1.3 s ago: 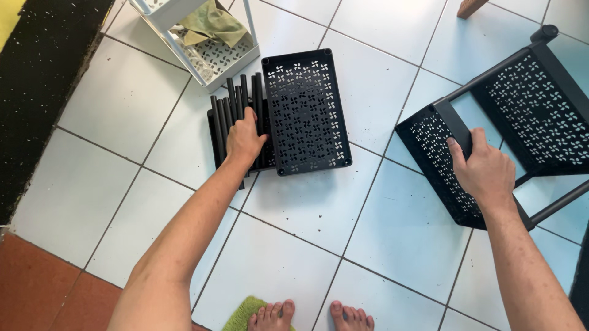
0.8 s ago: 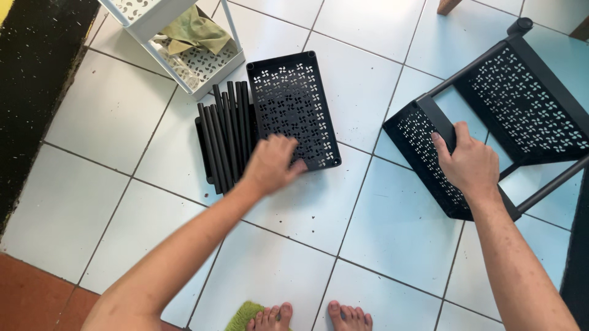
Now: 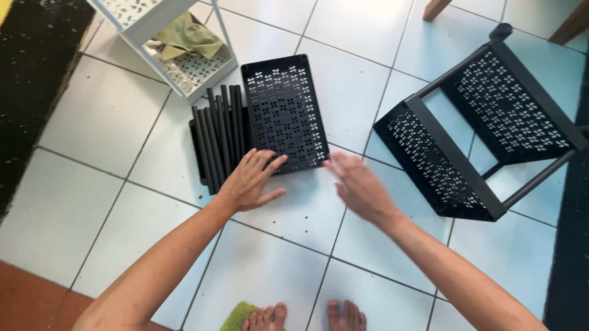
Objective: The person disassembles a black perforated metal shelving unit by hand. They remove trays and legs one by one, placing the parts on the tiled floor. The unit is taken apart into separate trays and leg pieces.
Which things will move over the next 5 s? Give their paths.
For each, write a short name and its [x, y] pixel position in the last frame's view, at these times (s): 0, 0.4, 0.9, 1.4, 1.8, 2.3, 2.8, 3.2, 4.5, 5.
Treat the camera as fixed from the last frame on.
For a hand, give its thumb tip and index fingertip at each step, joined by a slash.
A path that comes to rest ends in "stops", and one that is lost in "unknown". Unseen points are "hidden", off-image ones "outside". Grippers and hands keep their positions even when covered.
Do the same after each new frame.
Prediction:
black perforated tray: [285, 114] [287, 119] [313, 122] [335, 130] [333, 135] [331, 134] [330, 134] [331, 135] [329, 129] [328, 129]
bunch of black leg tubes: [219, 136] [219, 136] [219, 136] [219, 136] [214, 129] [217, 128] [219, 124] [220, 122] [228, 113] [227, 114]
left hand: [283, 191]/[283, 155] [245, 193]/[248, 160] [252, 178]/[261, 174] [235, 174]/[243, 156] [221, 173]/[188, 135] [206, 190]/[189, 129] [211, 168]/[193, 126] [210, 175]/[193, 122] [237, 154]/[217, 128] [251, 141]/[215, 106]
right hand: [339, 184]/[331, 159] [312, 181]/[296, 165] [340, 189]/[327, 178] [354, 192]/[339, 181] [350, 193]/[336, 182] stops

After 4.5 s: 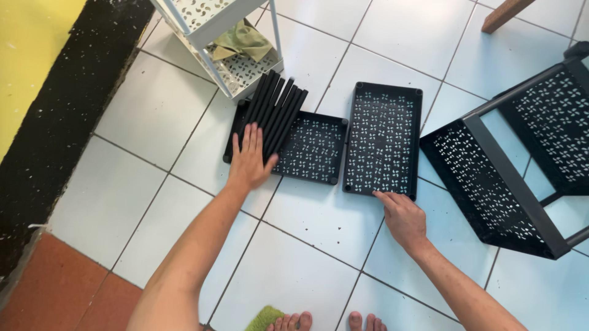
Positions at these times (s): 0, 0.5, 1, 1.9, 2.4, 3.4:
black partly disassembled shelving unit: [517, 161] [517, 161] [517, 161] [517, 161] [540, 152] [533, 156]
black perforated tray: [383, 141] [383, 141] [384, 139] [417, 155] stops
black perforated tray: [287, 143] [287, 143] [285, 146] [274, 152] [280, 153] [276, 156]
bunch of black leg tubes: [273, 115] [273, 115] [258, 128] [257, 144] stops
left hand: [276, 155]/[259, 128] [292, 144]/[261, 106] [282, 140]/[246, 122] [295, 193]/[305, 166] [290, 197]/[297, 177] [286, 200]/[289, 180]
right hand: [386, 204]/[378, 193] [387, 205]/[378, 194] [385, 203]/[377, 192] [456, 171]/[488, 147] [483, 175]/[502, 174] [475, 182]/[495, 164]

